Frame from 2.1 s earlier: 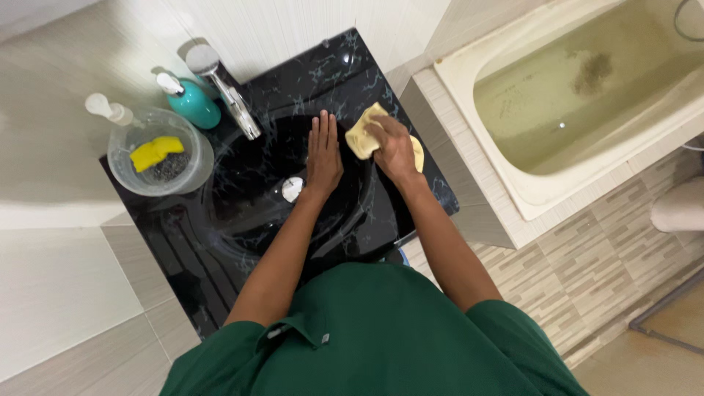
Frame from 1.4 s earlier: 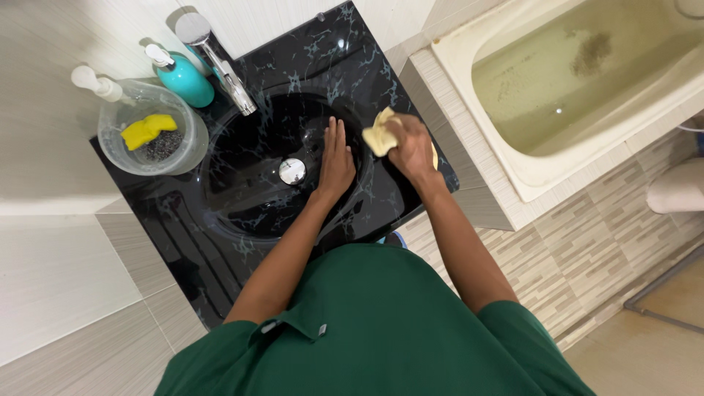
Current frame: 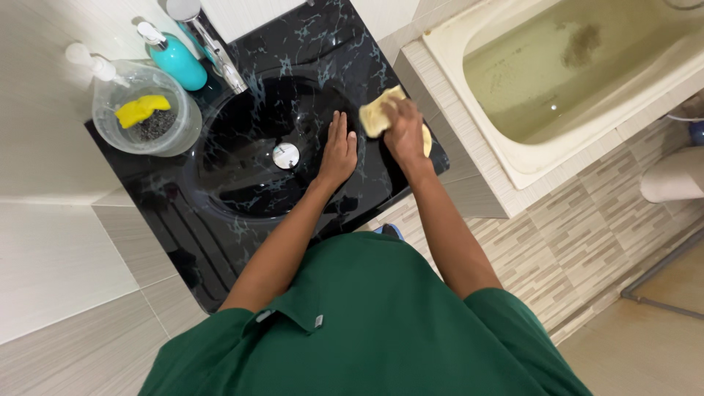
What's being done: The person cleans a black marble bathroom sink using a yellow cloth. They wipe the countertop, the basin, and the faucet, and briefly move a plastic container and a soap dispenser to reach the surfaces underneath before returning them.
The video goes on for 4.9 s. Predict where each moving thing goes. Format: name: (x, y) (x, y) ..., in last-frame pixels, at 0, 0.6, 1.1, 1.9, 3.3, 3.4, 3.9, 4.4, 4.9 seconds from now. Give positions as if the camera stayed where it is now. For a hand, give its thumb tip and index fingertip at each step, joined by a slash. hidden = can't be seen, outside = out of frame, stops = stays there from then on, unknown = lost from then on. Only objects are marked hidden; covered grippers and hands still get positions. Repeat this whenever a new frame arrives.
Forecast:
yellow cloth: (385, 116) (400, 116) (378, 139) (388, 130) (365, 154) (368, 158) (371, 143) (364, 136) (368, 145)
left hand: (352, 135)/(343, 115) (351, 162)/(349, 138) (341, 162)/(339, 144) (337, 163)/(336, 147) (335, 162)/(336, 147) (335, 162)/(336, 148) (336, 149)/(332, 134) (332, 159)/(333, 137) (334, 159)/(335, 137)
right hand: (397, 125)/(385, 105) (410, 124)/(401, 106) (393, 149)/(374, 134) (399, 136)/(385, 118) (371, 167)/(361, 145) (379, 176)/(365, 155) (376, 157)/(362, 138) (373, 148)/(358, 126) (371, 162)/(364, 137)

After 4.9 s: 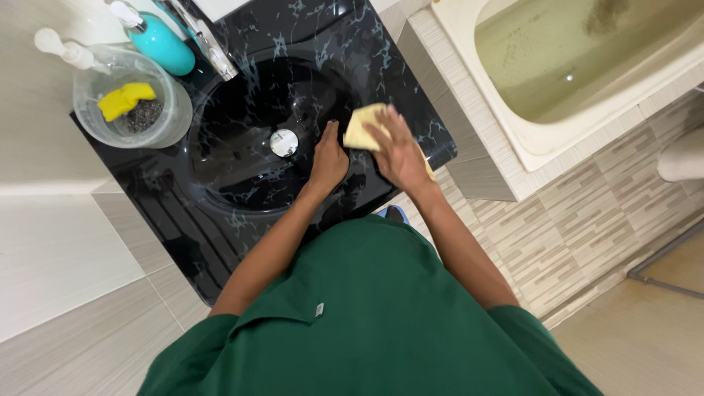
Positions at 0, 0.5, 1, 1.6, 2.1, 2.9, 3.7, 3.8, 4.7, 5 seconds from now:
yellow cloth: (370, 130) (374, 127) (381, 127) (389, 135) (391, 140) (426, 121) (400, 122) (407, 100) (404, 105) (382, 118)
right hand: (373, 148)/(366, 121) (378, 143)/(373, 116) (378, 146)/(381, 117) (382, 149)/(372, 125) (383, 145)/(377, 127) (422, 130)/(418, 109) (398, 128)/(390, 109) (402, 111)/(397, 85) (402, 116)/(391, 92) (384, 133)/(370, 112)

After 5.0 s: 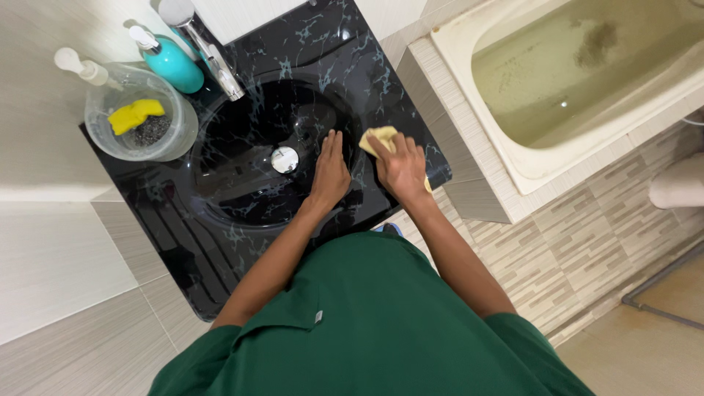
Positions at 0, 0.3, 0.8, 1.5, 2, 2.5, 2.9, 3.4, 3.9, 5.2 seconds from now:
yellow cloth: (382, 142) (393, 112) (385, 109) (385, 123) (388, 113) (380, 115) (373, 117) (373, 97) (374, 85) (360, 77)
left hand: (339, 159)/(337, 133) (346, 147)/(340, 120) (347, 147)/(339, 124) (346, 147)/(337, 123) (341, 145)/(330, 119) (316, 140)/(318, 95) (310, 131)/(311, 87) (305, 129)/(308, 85) (302, 129)/(308, 87) (297, 116)/(305, 80)
right hand: (383, 156)/(370, 136) (390, 121)/(383, 97) (385, 122)/(377, 97) (386, 134)/(374, 116) (387, 126)/(378, 101) (383, 128)/(367, 105) (377, 135)/(363, 113) (377, 113)/(362, 88) (368, 104)/(359, 76) (358, 92)/(345, 70)

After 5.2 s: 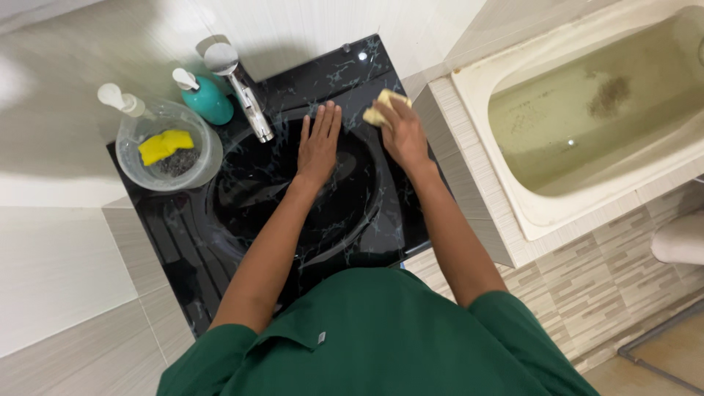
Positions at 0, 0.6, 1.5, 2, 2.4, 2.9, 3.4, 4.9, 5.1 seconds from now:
yellow cloth: (389, 110) (377, 99) (381, 93) (367, 87) (381, 67) (371, 67) (372, 54) (306, 83) (314, 106)
left hand: (324, 140)/(336, 107) (322, 139)/(332, 106) (317, 138)/(325, 101) (313, 137)/(321, 97) (309, 136)/(312, 96) (324, 124)/(312, 95) (325, 125)/(312, 96) (287, 152)/(287, 125) (287, 154)/(288, 126)
right hand: (386, 123)/(376, 102) (370, 111)/(361, 93) (375, 105)/(367, 84) (363, 102)/(353, 80) (373, 78)/(368, 56) (368, 76)/(359, 56) (370, 65)/(362, 47) (304, 93)/(290, 83) (317, 110)/(305, 108)

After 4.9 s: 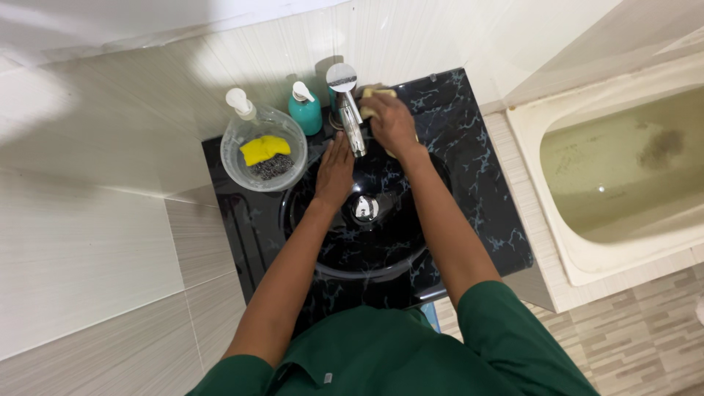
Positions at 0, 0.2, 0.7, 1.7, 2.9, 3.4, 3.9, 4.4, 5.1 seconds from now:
yellow cloth: (377, 103) (381, 126) (395, 150) (416, 184) (436, 191) (437, 172) (432, 177) (422, 166) (410, 199)
left hand: (345, 165)/(349, 140) (345, 167)/(351, 141) (345, 167)/(352, 140) (346, 200)/(353, 175) (360, 215)/(357, 191) (368, 218)/(368, 194) (352, 209)/(348, 185) (349, 213)/(344, 190) (347, 212)/(349, 194)
right hand: (373, 112)/(363, 102) (383, 130)/(371, 127) (390, 169)/(370, 156) (404, 199)/(384, 193) (412, 205)/(396, 202) (412, 190)/(394, 187) (406, 190)/(395, 183) (399, 174)/(385, 168) (387, 212)/(369, 195)

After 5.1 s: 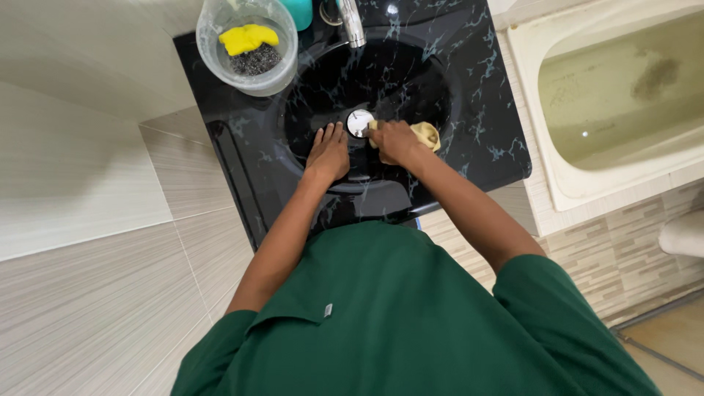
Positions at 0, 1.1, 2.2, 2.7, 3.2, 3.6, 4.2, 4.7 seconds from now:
yellow cloth: (409, 137) (416, 136) (383, 52) (392, 68) (405, 116) (405, 102) (368, 129) (350, 114)
left hand: (341, 151)/(343, 131) (341, 150)/(341, 126) (331, 138)/(332, 106) (332, 129)/(330, 96) (322, 134)/(326, 97) (326, 145)/(327, 111) (327, 114)/(324, 100) (355, 142)/(353, 94)
right hand: (384, 151)/(365, 133) (398, 152)/(380, 144) (387, 71)/(360, 46) (394, 94)/(372, 71) (391, 132)/(382, 123) (392, 117)/(382, 100) (364, 114)/(364, 95) (393, 113)/(383, 103)

